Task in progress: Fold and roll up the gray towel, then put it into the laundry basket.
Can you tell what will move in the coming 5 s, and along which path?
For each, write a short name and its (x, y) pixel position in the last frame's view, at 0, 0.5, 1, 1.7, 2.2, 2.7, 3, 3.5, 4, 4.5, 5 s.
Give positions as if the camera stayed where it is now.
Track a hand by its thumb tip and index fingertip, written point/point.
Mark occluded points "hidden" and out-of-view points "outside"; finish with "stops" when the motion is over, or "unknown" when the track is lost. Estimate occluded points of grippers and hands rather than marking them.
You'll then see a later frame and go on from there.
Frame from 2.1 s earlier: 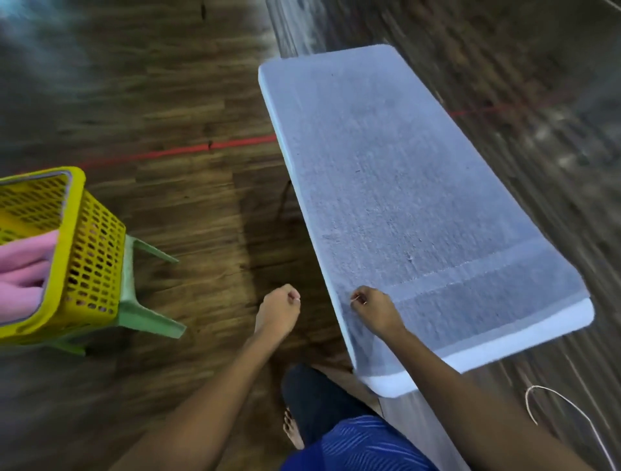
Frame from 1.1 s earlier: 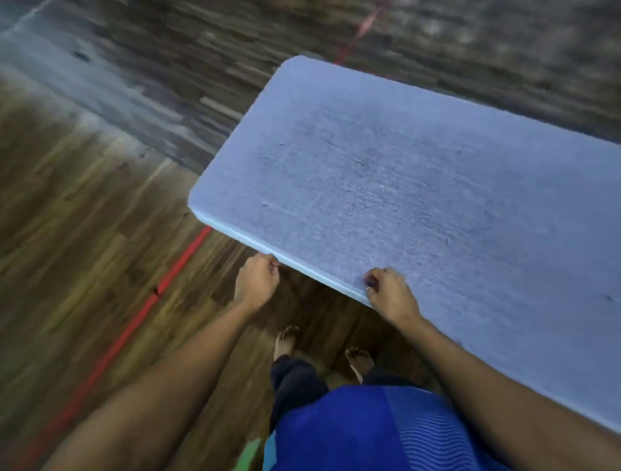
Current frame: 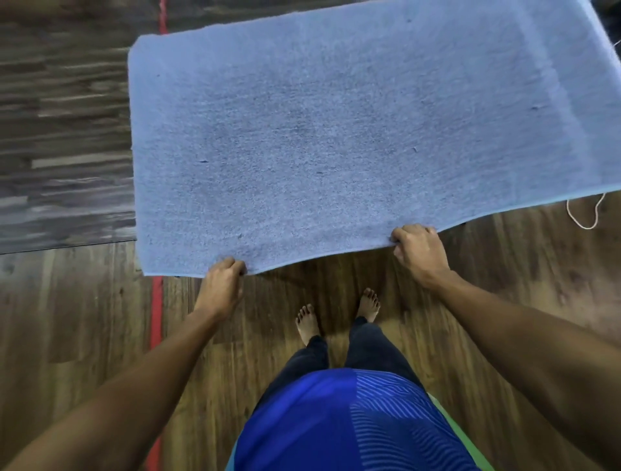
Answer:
gray towel: (364, 134) (368, 129) (322, 135) (322, 135) (410, 109) (408, 121) (418, 124) (418, 124) (418, 124) (397, 128) (399, 127)
left hand: (233, 284)/(240, 279) (229, 281)/(230, 273) (378, 220)/(380, 217) outside outside outside outside outside outside/(611, 57) outside outside
right hand: (403, 247)/(396, 240) (401, 252)/(398, 243) (484, 239)/(480, 236) outside outside outside outside outside outside outside/(566, 2) outside/(567, 0)

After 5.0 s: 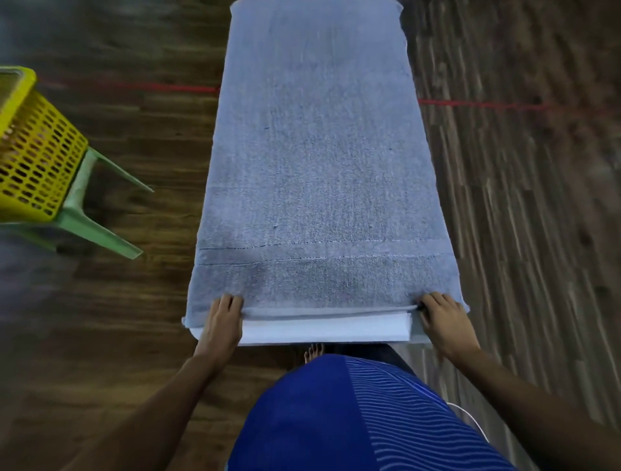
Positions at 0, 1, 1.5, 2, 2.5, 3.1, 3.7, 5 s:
left hand: (231, 320)/(239, 311) (193, 299)/(195, 285) (206, 307)/(207, 292) (205, 285)/(202, 284) (210, 296)/(213, 285) (205, 282)/(213, 274) (208, 281)/(209, 289) (201, 280)/(207, 264)
right hand: (424, 315)/(421, 309) (441, 304)/(443, 296) (435, 311)/(432, 301) (437, 288)/(438, 284) (430, 300)/(426, 285) (434, 284)/(427, 277) (429, 279)/(426, 280) (424, 289)/(422, 273)

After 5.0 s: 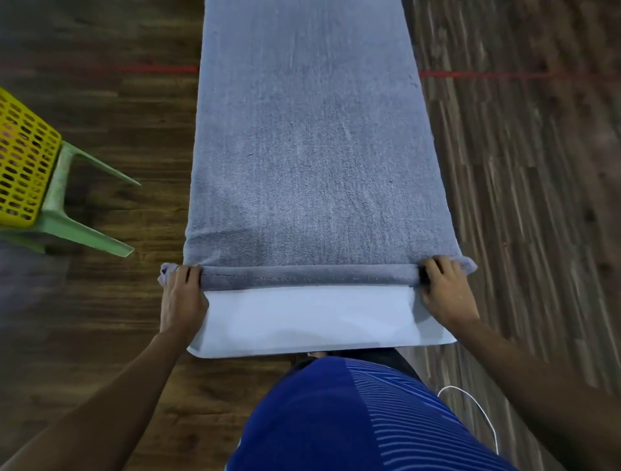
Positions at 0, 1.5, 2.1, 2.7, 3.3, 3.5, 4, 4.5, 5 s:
gray towel: (314, 160) (315, 160) (315, 164) (318, 170) (273, 170) (256, 176) (245, 181) (256, 179) (257, 186)
left hand: (191, 292)/(196, 274) (236, 273)/(236, 264) (244, 282)/(243, 290) (235, 283)/(236, 274) (165, 290)/(159, 283) (161, 287)/(161, 280) (149, 289)/(154, 280) (163, 294)/(161, 290) (157, 294)/(166, 289)
right hand: (430, 290)/(427, 273) (396, 265)/(394, 255) (389, 273)/(386, 269) (362, 277)/(357, 267) (179, 270)/(170, 264) (171, 268)/(163, 269) (160, 261)/(152, 270) (170, 264)/(169, 267) (173, 257)/(165, 264)

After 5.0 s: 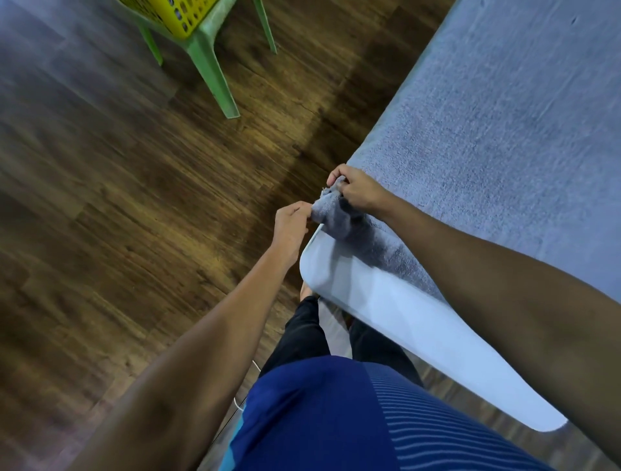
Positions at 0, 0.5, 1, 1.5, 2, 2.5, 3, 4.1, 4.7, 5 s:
gray towel: (500, 180) (500, 185) (510, 204) (554, 206) (565, 210) (554, 200) (560, 204) (568, 193) (570, 191) (564, 199)
left hand: (308, 211)/(322, 213) (324, 191)/(330, 190) (303, 196)/(307, 191) (389, 283)/(410, 258) (401, 274)/(396, 270) (369, 271)/(388, 247) (387, 264)/(389, 257) (401, 242)/(398, 231) (401, 247)/(397, 240) (407, 228)/(407, 220)
right hand: (341, 184)/(330, 186) (339, 191)/(341, 191) (378, 217)/(374, 213) (506, 352)/(516, 327) (556, 369)/(542, 355) (523, 366)/(536, 342) (538, 361)/(541, 346) (555, 345)/(568, 329) (542, 345)/(542, 322) (557, 331)/(565, 321)

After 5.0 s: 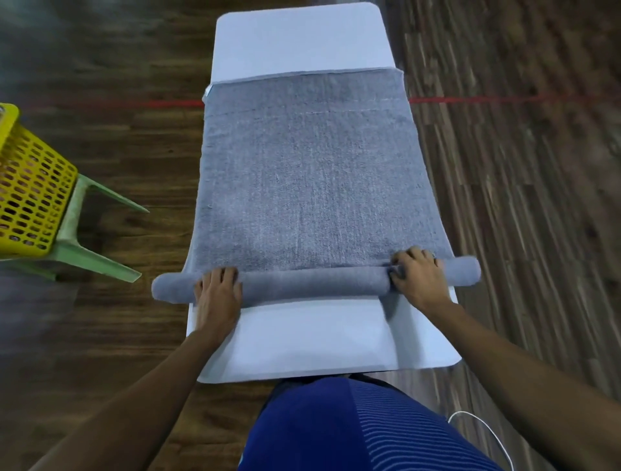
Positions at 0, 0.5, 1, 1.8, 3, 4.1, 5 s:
gray towel: (314, 199) (314, 201) (314, 211) (314, 217) (312, 241) (313, 249) (312, 266)
left hand: (235, 284)/(234, 278) (245, 302)/(245, 294) (247, 306)/(247, 285) (254, 313)/(250, 286) (248, 276)/(246, 272) (251, 301)/(250, 271) (254, 290)/(253, 280)
right hand: (395, 279)/(395, 267) (386, 296)/(382, 277) (374, 299)/(381, 280) (380, 301)/(381, 273) (388, 274)/(387, 259) (377, 293)/(375, 264) (380, 284)/(377, 269)

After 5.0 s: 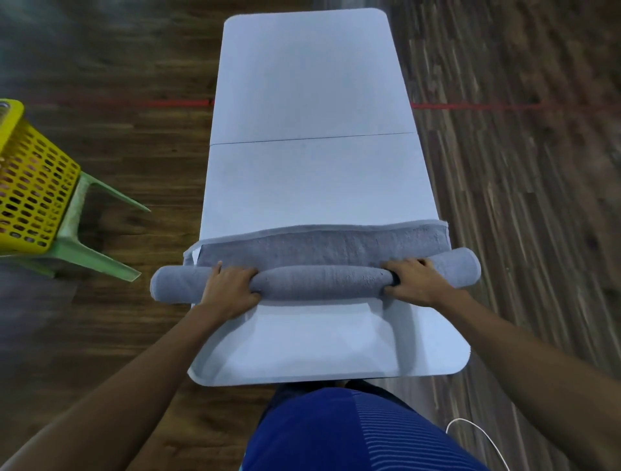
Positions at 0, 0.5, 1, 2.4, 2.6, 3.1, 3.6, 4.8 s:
gray towel: (316, 270) (316, 264) (316, 245) (335, 264) (347, 277) (302, 274) (45, 311) outside
left hand: (258, 293)/(256, 282) (249, 295)/(249, 261) (258, 265)/(244, 241) (277, 293)/(272, 283) (273, 311)/(255, 288) (218, 302)/(212, 288) outside outside
right hand: (385, 290)/(382, 275) (381, 285)/(378, 255) (375, 255)/(382, 226) (317, 276)/(361, 235) (335, 290)/(361, 242) (292, 280)/(304, 238) (21, 323)/(41, 269) outside

